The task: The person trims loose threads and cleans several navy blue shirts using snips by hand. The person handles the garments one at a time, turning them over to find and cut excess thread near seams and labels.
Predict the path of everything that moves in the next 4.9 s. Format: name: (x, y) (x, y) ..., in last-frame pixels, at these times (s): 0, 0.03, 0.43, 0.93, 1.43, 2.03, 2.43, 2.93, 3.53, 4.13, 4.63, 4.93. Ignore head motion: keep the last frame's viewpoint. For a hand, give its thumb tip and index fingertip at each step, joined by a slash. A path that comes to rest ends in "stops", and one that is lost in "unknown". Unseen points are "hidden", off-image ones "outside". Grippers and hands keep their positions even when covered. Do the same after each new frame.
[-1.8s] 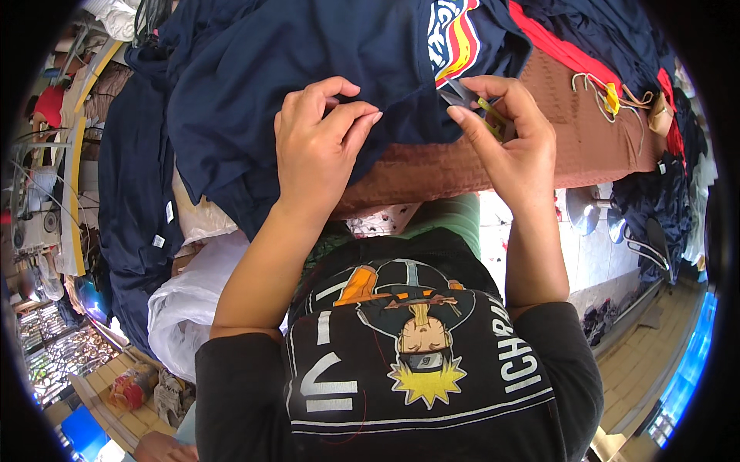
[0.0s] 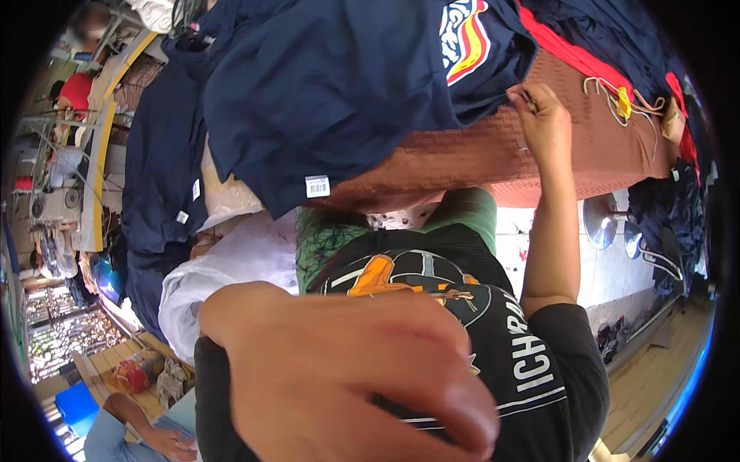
yellow-handled thread snips: (528, 100) (532, 103) (559, 101) (565, 103) (456, 93) (585, 178) (656, 266) (490, 105) (544, 104) (535, 103) (540, 103) (544, 103)
navy shirt with colorful logo print: (347, 87) (347, 87) (334, 75) (329, 77) (350, 61) (350, 61) (350, 61) (350, 61) (370, 54) (379, 53) (373, 60) (382, 33)
left hand: (421, 433)/(419, 445) (416, 432)/(414, 446) (329, 155)/(317, 132) (325, 171)/(326, 168) (307, 353)/(297, 308) outside outside outside (513, 118)/(521, 62) outside (396, 33)/(401, 20) outside
right hand: (510, 92)/(515, 85) (512, 92)/(519, 87) (540, 91)/(536, 89) (548, 97)/(544, 93) (415, 102)/(411, 83) outside (613, 292)/(608, 272) (463, 113)/(456, 103) (531, 100)/(555, 91) (523, 98)/(540, 85) (518, 72)/(529, 47) (428, 138)/(446, 95)

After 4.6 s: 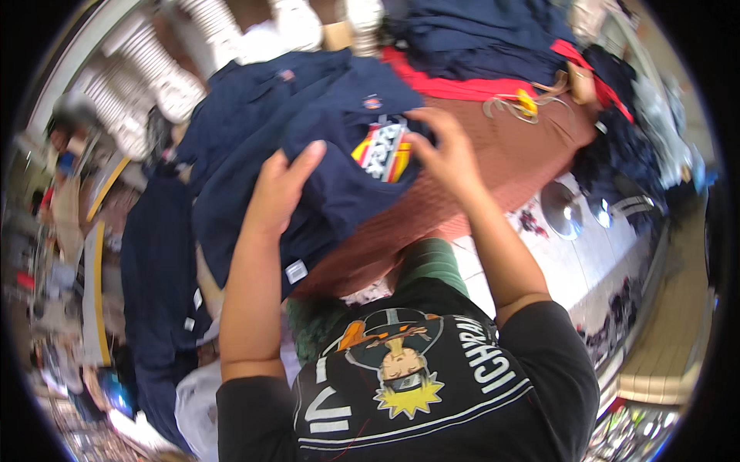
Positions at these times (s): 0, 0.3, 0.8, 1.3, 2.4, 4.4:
navy shirt with colorful logo print: (312, 167) (313, 143) (316, 128) (299, 173) (302, 160) (127, 309)
left hand: (318, 147)/(320, 134) (277, 86)/(300, 81) (224, 33)/(250, 33) (179, 151)/(176, 151) (210, 117)/(205, 112) (85, 443)/(88, 443)
right hand: (412, 136)/(413, 113) (362, 212)/(365, 177) (382, 199)/(380, 165) (529, 422)/(480, 429) (391, 141)/(374, 103) unknown

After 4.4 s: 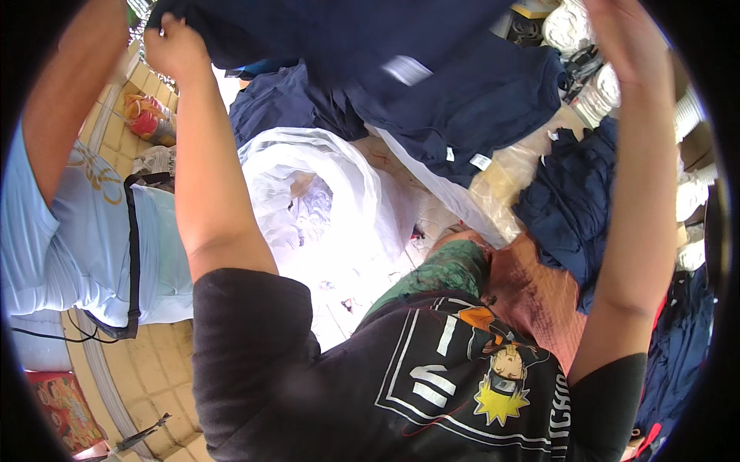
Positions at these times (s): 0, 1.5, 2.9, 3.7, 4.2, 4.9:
yellow-handled thread snips: hidden (609, 356) (681, 369) (626, 382) (597, 389) (602, 388)
navy shirt with white barcode label: (569, 202) (625, 249) (691, 310) (623, 315) (607, 291) (625, 316)
left hand: (174, 20)/(174, 25) (622, 180)/(619, 136) unknown

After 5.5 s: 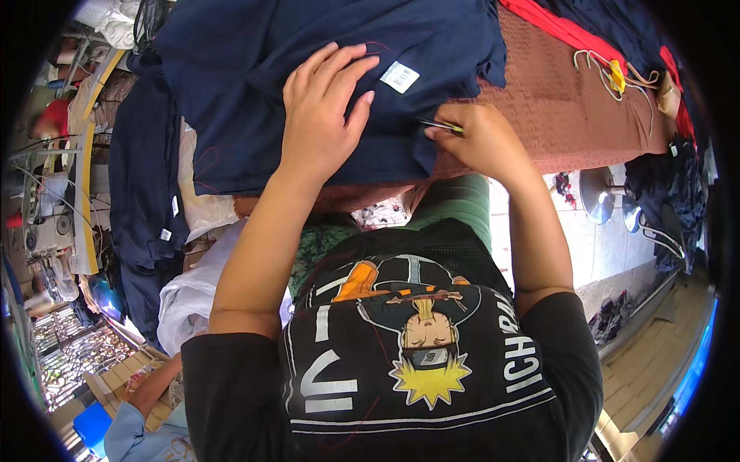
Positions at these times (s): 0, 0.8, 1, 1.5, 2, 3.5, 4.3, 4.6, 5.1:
yellow-handled thread snips: (443, 125) (501, 100) (516, 122) (513, 149) (468, 132) (454, 125) (442, 128) (443, 140) (443, 149)
navy shirt with white barcode label: (324, 81) (332, 87) (332, 87) (325, 100) (321, 108) stops
loose red thread: (377, 49) (385, 55) (367, 231) hidden hidden hidden hidden hidden hidden
left hand: (363, 97)/(369, 64) (372, 69)/(372, 62) (352, 191)/(350, 189) (375, 122)/(380, 115) (407, 152)/(410, 120) (385, 129)/(387, 133) (407, 159)/(413, 137) (407, 165)/(411, 146) (404, 146)/(401, 140)
right hand: (437, 138)/(449, 128) (481, 95)/(484, 92) (491, 118)/(492, 111) (498, 155)/(497, 160) (448, 143)/(442, 138) (440, 129)/(448, 129) (429, 138)/(427, 112) (433, 146)/(432, 134) (433, 152)/(431, 140)

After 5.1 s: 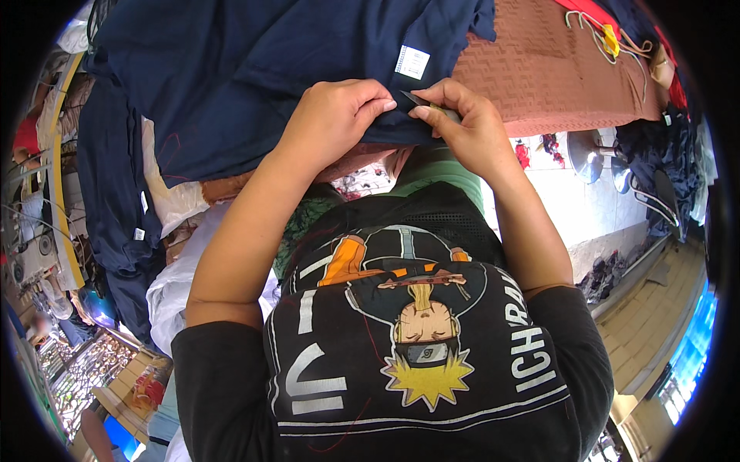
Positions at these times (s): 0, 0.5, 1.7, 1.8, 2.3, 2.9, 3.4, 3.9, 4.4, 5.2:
yellow-handled thread snips: (430, 106) (422, 111) (485, 105) (452, 112) (479, 93) (464, 76) (462, 75) (427, 85) (466, 75) (458, 61)
left hand: (386, 104)/(382, 99) (378, 96)/(379, 93) (350, 113)/(360, 99) (353, 112)/(375, 93) (359, 69)/(355, 62) (402, 82)/(405, 66) (392, 71)/(388, 69) (391, 67)/(388, 66) (397, 124)/(393, 111) (186, 245)/(178, 243)
right hand: (419, 110)/(416, 97) (419, 117)/(414, 105) (471, 112)/(462, 83) (445, 117)/(443, 95) (454, 99)/(462, 94) (444, 76)/(442, 66) (442, 77)/(444, 66) (422, 89)/(424, 78) (455, 78)/(455, 63) (437, 68)/(446, 47)

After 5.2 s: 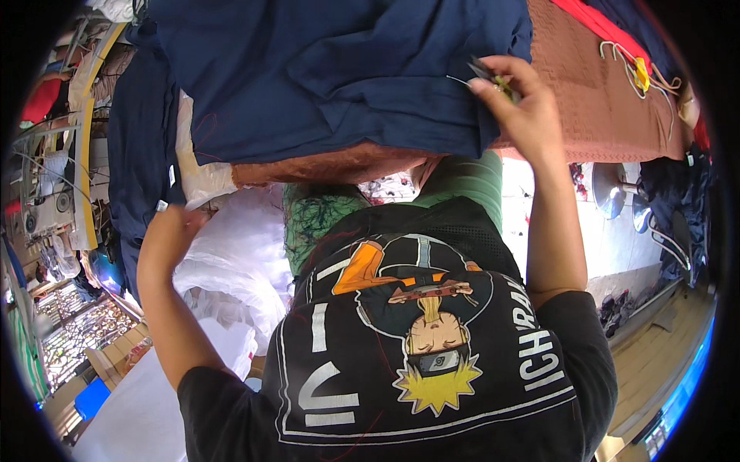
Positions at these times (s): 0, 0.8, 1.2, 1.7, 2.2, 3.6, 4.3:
yellow-handled thread snips: (494, 80) (508, 116) (509, 122) (505, 126) (508, 124) (549, 91) hidden
navy shirt with white barcode label: (341, 75) (340, 52) (339, 50) (341, 52) (342, 52) (347, 52) (378, 51)
left hand: (206, 224)/(198, 221) (451, 101)/(459, 73) (457, 104)/(464, 74) (457, 105)/(464, 74) unknown
right hand: (473, 84)/(483, 64) (499, 123)/(505, 92) (501, 131)/(508, 100) (499, 139)/(498, 107) (500, 138)/(500, 105) (544, 105)/(555, 104) (583, 67)/(598, 57)

